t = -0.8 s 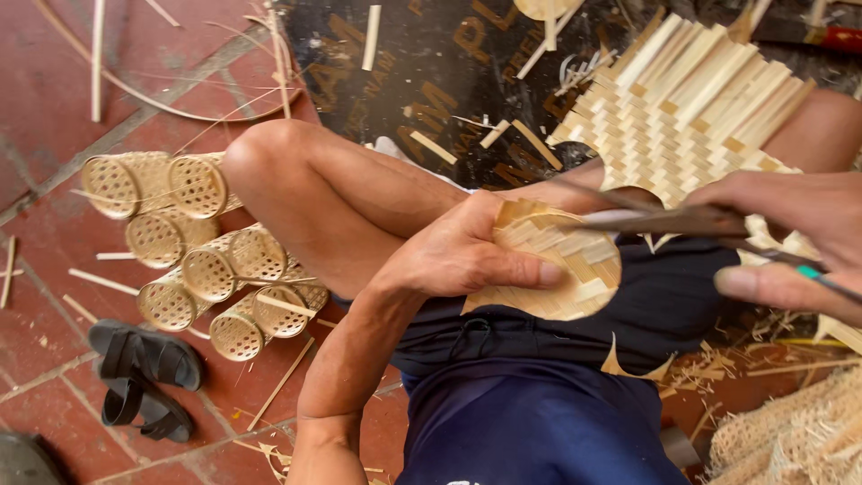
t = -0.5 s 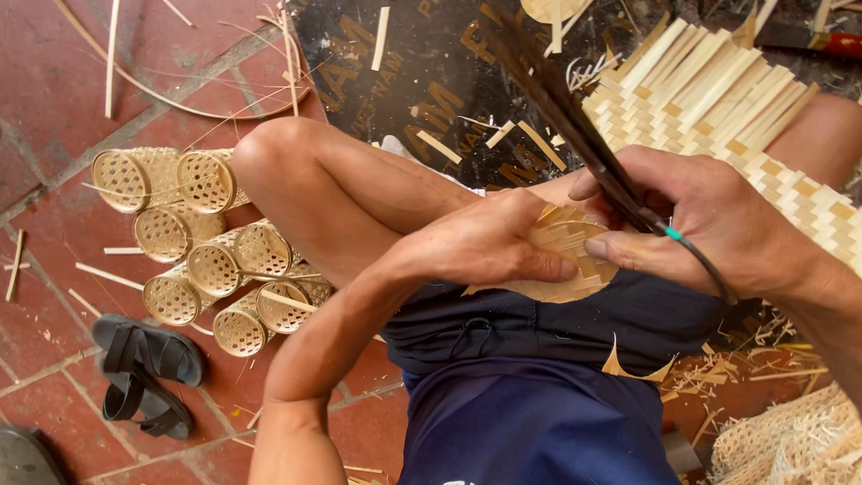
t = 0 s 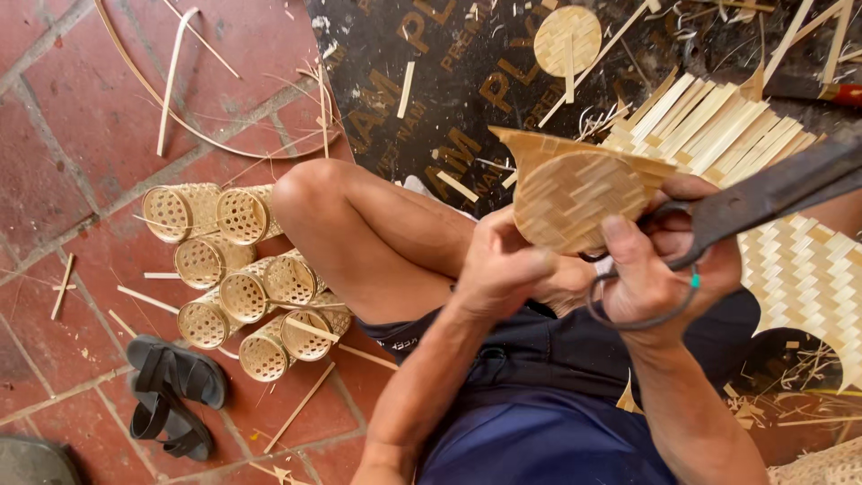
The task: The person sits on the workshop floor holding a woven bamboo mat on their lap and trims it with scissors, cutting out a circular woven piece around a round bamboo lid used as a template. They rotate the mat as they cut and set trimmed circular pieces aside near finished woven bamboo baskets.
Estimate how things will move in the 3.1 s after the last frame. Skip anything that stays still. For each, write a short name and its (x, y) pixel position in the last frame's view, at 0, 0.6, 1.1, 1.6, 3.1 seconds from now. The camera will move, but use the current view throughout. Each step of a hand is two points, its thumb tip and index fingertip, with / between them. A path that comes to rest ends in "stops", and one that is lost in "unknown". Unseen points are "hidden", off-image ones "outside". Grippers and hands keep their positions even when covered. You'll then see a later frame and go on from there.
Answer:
large dark metal scissors: (721, 216) (579, 203) (592, 221) (608, 229) (650, 260)
round woven bamboo lid template: (579, 202) (511, 177) (531, 196) (537, 210) (567, 257)
small woven bamboo piece with pointed corners: (572, 178) (504, 156) (524, 175) (531, 187) (567, 232)
left hand: (559, 237)/(574, 196) (521, 179)/(519, 158) (540, 197)/(538, 174) (547, 218)/(551, 194) (577, 271)/(592, 255)
right hand: (606, 218)/(654, 183) (568, 262)/(561, 195) (574, 268)/(566, 228) (587, 274)/(582, 246) (642, 300)/(631, 264)

